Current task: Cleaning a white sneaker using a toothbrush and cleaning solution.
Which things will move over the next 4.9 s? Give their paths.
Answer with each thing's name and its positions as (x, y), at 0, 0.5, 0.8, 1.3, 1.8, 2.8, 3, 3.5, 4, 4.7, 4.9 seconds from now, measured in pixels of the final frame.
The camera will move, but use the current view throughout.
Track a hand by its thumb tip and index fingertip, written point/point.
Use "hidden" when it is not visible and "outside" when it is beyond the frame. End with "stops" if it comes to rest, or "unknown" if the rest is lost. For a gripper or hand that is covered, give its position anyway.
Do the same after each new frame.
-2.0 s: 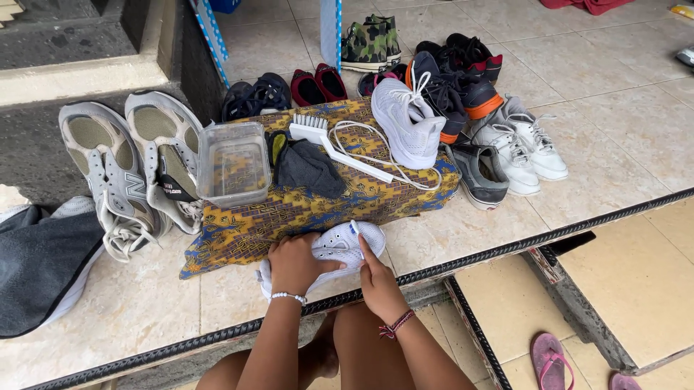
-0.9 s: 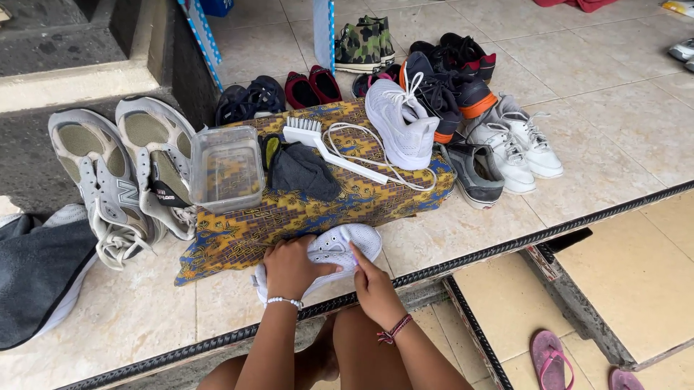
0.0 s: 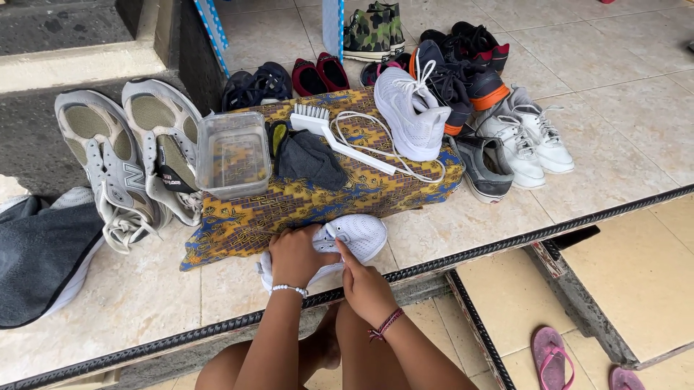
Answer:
purple and white toothbrush: (344, 258) (347, 260) (309, 200) (249, 176) (344, 258) (363, 246) (352, 258) (353, 250) (342, 258) (352, 257) (350, 263)
right hand: (346, 271)/(339, 238) (360, 285)/(342, 248) (331, 211)/(317, 195) (271, 181)/(257, 172) (360, 275)/(347, 256) (369, 260)/(363, 247) (358, 271)/(351, 260) (359, 267)/(353, 255) (353, 279)/(344, 259) (358, 272)/(351, 257) (357, 286)/(349, 262)

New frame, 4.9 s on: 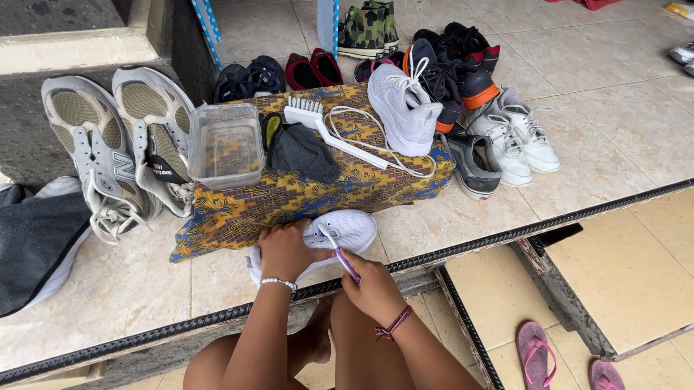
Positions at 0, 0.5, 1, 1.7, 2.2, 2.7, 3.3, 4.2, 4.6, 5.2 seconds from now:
purple and white toothbrush: (339, 252) (275, 157) (290, 180) (346, 241) (346, 234) (344, 238) (349, 242) (346, 229) (341, 235) (348, 228)
right hand: (346, 275)/(338, 252) (295, 168)/(283, 156) (316, 185)/(302, 176) (354, 254)/(346, 245) (354, 246)/(348, 242) (352, 252)/(345, 247) (358, 259)/(351, 245) (356, 243)/(349, 232) (349, 252)/(341, 242) (356, 241)/(348, 230)

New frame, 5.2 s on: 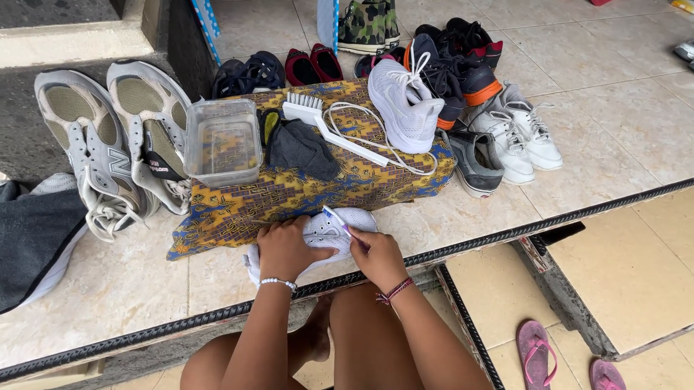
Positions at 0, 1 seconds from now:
purple and white toothbrush: (346, 229) (330, 251)
right hand: (355, 242)/(346, 230) (341, 268)/(333, 258)

